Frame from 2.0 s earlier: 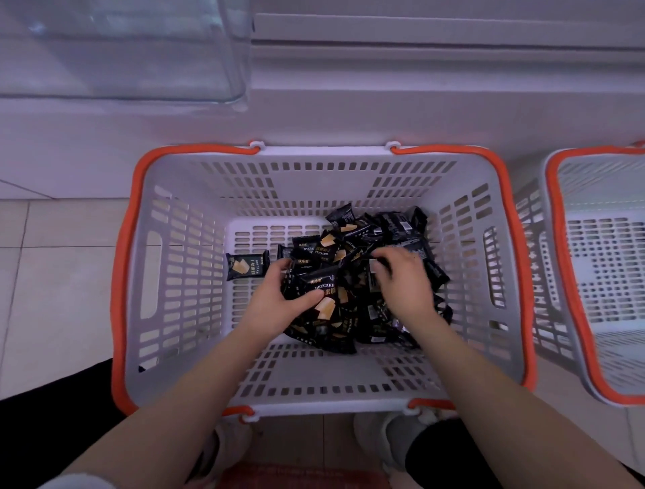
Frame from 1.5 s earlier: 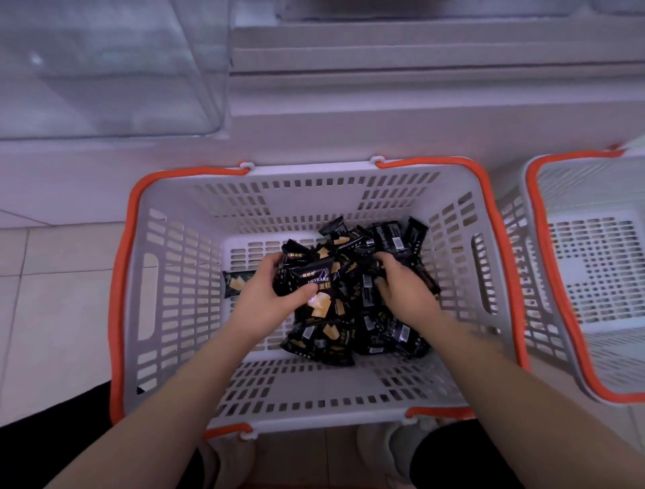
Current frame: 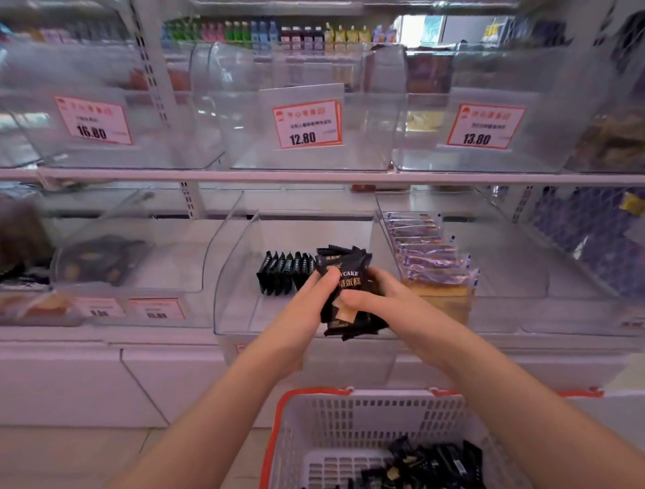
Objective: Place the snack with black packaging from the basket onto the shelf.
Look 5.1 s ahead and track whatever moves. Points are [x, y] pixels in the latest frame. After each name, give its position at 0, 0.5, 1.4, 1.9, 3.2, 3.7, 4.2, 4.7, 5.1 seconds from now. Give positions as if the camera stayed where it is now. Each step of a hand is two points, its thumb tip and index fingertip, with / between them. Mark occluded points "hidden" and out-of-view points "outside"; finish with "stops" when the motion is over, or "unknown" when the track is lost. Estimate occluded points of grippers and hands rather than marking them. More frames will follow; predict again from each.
first bunch of black snack packets: [348, 288] [343, 257] [350, 266] [346, 267] [352, 279] hidden hidden hidden hidden
second bunch of black snack packets: hidden hidden hidden hidden hidden hidden [392, 486] outside outside
left hand: [342, 272]/[357, 272] [304, 273]/[300, 269] [331, 273]/[322, 260] [319, 272]/[321, 259] outside/[397, 487] outside outside outside outside/[395, 480]
right hand: [334, 296]/[340, 275] [334, 268]/[369, 232] [347, 291]/[348, 268] [353, 276]/[346, 261] outside outside/[451, 480] outside/[454, 484] outside outside

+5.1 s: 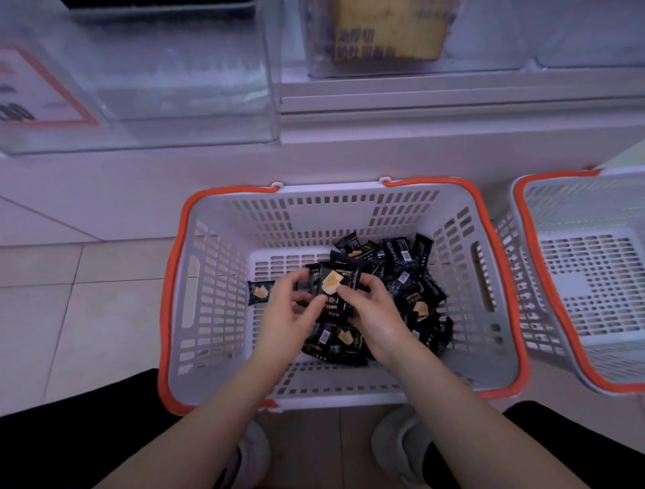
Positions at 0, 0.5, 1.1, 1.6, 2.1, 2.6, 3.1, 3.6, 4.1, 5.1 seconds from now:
second bunch of black snack packets: [332, 288] [316, 298] [325, 305] [300, 310] [290, 314] [318, 304] [298, 294] [295, 262] [310, 236] [276, 238]
left hand: [323, 294]/[317, 272] [311, 296]/[312, 286] [312, 289]/[313, 288] [291, 304]/[287, 296] [289, 312]/[278, 300] [324, 314]/[304, 285] [306, 304]/[286, 278] [299, 269]/[278, 244] [312, 260]/[273, 189] [261, 186]/[282, 191]
right hand: [334, 287]/[343, 279] [368, 277]/[361, 276] [328, 297]/[326, 298] [351, 323]/[354, 312] [341, 325]/[348, 320] [330, 301]/[328, 305] [374, 310]/[385, 283] [380, 267]/[356, 258] [339, 230]/[330, 210] [317, 274]/[266, 225]

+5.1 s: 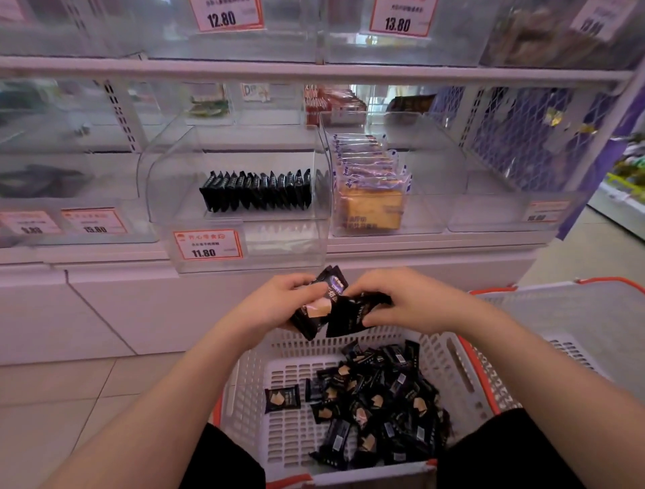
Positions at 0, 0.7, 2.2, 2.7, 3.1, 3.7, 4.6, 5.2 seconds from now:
second bunch of black snack packets: [335, 305] [341, 291] [233, 181] [223, 221] [229, 239] [230, 223] [217, 207] [217, 207]
left hand: [328, 281]/[334, 285] [337, 287]/[348, 296] [158, 163]/[144, 141] [178, 189]/[163, 156] [203, 201]/[206, 198] [193, 183]/[196, 194] [261, 211]/[260, 210] [333, 400]/[330, 395]
right hand: [357, 319]/[333, 297] [349, 271]/[341, 252] [204, 173]/[210, 175] [181, 204]/[218, 209] [218, 224]/[224, 207] [222, 223]/[237, 214] [274, 207]/[271, 209] [396, 415]/[403, 414]

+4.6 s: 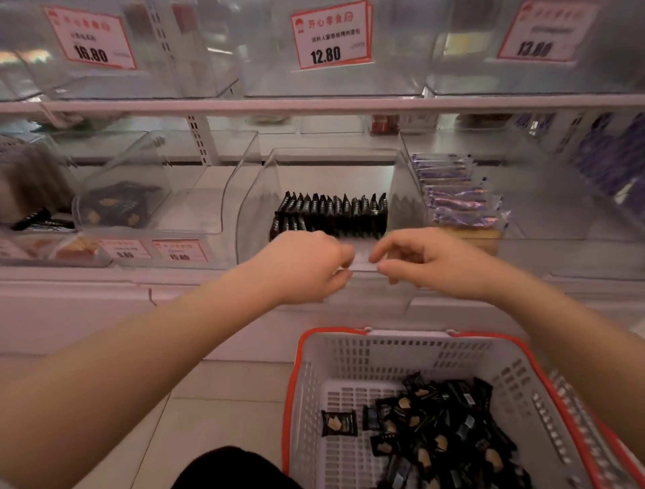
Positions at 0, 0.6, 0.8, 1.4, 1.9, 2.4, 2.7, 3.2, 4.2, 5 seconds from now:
third bunch of black snack packets: hidden hidden hidden hidden [465, 449] [467, 466] [467, 459] [468, 450] [394, 445] [379, 455]
left hand: [353, 264]/[348, 258] [403, 448]/[397, 440] [400, 480]/[395, 475] [392, 470]/[380, 459] [395, 474]/[382, 454] [416, 474]/[392, 461] [412, 476]/[390, 460] [396, 435]/[414, 431] [375, 419]/[392, 447] [382, 445]/[371, 446]
right hand: [373, 266]/[367, 266] [472, 475]/[479, 472] [483, 471]/[489, 462] [472, 460]/[484, 442] [452, 443]/[461, 434] [465, 460]/[463, 457] [465, 454]/[462, 452] [468, 449]/[463, 440] [398, 440]/[399, 440] [421, 455]/[424, 438]

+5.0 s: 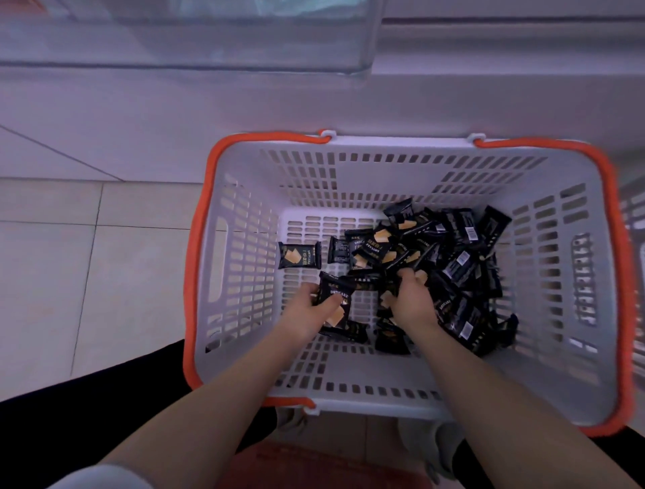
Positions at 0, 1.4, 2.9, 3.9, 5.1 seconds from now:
third bunch of black snack packets: [335, 300] [315, 296] [271, 320] hidden outside
left hand: [339, 292]/[327, 290] [322, 297]/[310, 274] [254, 288]/[270, 240] unknown
right hand: [391, 294]/[399, 275] [344, 281]/[335, 292] [287, 433]/[216, 391] unknown

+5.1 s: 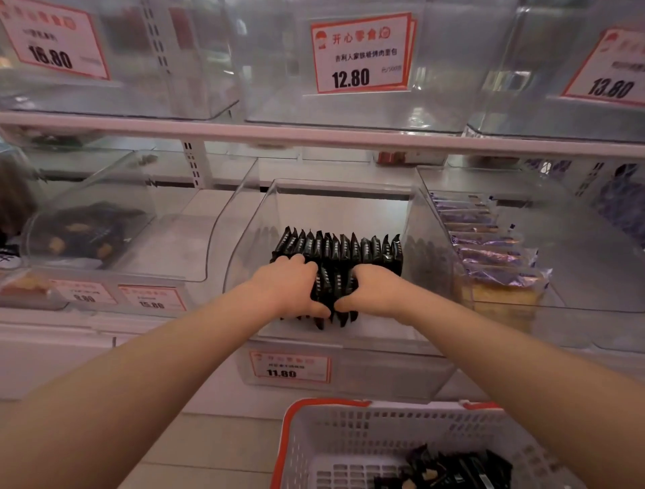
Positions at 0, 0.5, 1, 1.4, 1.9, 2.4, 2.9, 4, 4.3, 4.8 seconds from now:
third bunch of black snack packets: [340, 294] [329, 289] [328, 286] [324, 285] [336, 294] [336, 294] hidden hidden hidden hidden
left hand: [331, 312]/[309, 276] [316, 304]/[301, 266] [306, 292]/[302, 263] [276, 274]/[294, 256] [308, 280]/[304, 265] outside/[438, 478] outside outside outside outside
right hand: [331, 305]/[349, 299] [332, 309]/[336, 271] [323, 307]/[334, 269] [340, 302]/[337, 268] [331, 286]/[339, 271] outside outside outside outside outside

